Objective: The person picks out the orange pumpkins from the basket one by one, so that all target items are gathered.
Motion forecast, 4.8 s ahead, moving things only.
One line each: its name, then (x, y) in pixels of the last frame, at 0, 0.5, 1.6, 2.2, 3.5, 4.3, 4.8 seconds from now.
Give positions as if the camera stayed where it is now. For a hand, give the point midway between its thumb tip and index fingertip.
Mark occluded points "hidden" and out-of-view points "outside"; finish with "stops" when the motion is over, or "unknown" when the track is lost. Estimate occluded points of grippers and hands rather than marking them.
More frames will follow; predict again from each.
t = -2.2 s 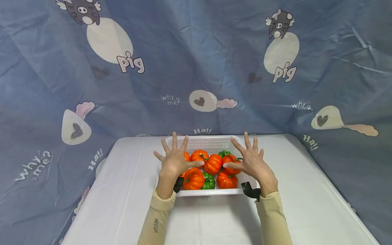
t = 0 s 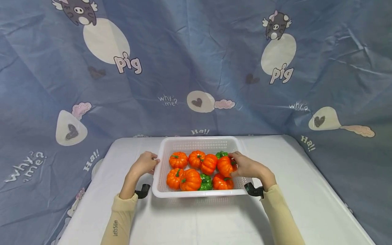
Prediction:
orange pumpkin: (227, 166) (227, 167) (235, 159) (255, 143) (258, 155) stops
right hand: (225, 165) (225, 166) (231, 158) (252, 143) (256, 154) (259, 149) (257, 141)

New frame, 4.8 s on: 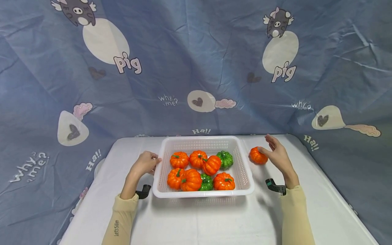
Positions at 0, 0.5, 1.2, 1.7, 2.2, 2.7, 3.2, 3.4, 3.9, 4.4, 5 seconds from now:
orange pumpkin: (212, 165) (212, 165) (212, 165) (212, 165) (212, 165) (211, 165) (212, 166) (213, 166) (217, 165) (224, 162) (244, 151)
right hand: (258, 141) (243, 142) (218, 155) (214, 159) (208, 160) (207, 165) (209, 165) (210, 165) (215, 163) (223, 160) (244, 150)

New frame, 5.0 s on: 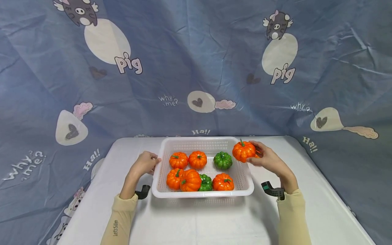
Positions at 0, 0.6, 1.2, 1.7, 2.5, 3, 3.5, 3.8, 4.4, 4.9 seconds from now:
orange pumpkin: (244, 152) (267, 146) (279, 152) (278, 157) (278, 160) stops
right hand: (244, 151) (266, 146) (278, 152) (278, 158) (277, 155) (258, 147) (235, 158) (226, 170) (221, 182) (220, 186)

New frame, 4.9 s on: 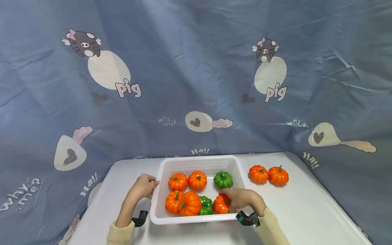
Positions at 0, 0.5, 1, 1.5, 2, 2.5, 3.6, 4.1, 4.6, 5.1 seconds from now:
orange pumpkin: (223, 204) (223, 202) (223, 200) (234, 186) (261, 178) (271, 185) (265, 184) stops
right hand: (221, 205) (221, 202) (220, 197) (233, 184) (259, 177) (268, 183) (263, 183) (263, 182) (257, 172) (239, 171)

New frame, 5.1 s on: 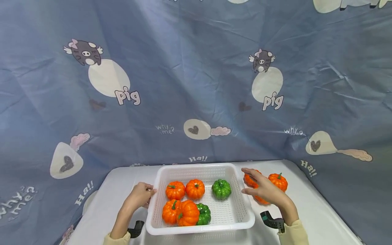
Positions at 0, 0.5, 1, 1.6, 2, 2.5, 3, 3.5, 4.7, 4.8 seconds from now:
orange pumpkin: (188, 214) (188, 214) (188, 214) (188, 213) (194, 209) (202, 202) (226, 186) (270, 180) (281, 193) (280, 193)
right hand: (237, 179) (209, 192) (191, 205) (183, 211) (190, 207) (200, 200) (224, 185) (269, 179) (280, 192) (280, 191)

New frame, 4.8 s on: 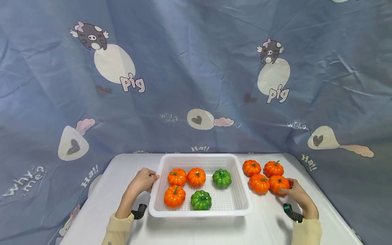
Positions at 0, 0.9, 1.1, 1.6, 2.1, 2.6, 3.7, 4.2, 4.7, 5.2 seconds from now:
right hand: (279, 184) (277, 176) (270, 170) (245, 163) (224, 167) (210, 173) (194, 175) (194, 178) (194, 178) (195, 174)

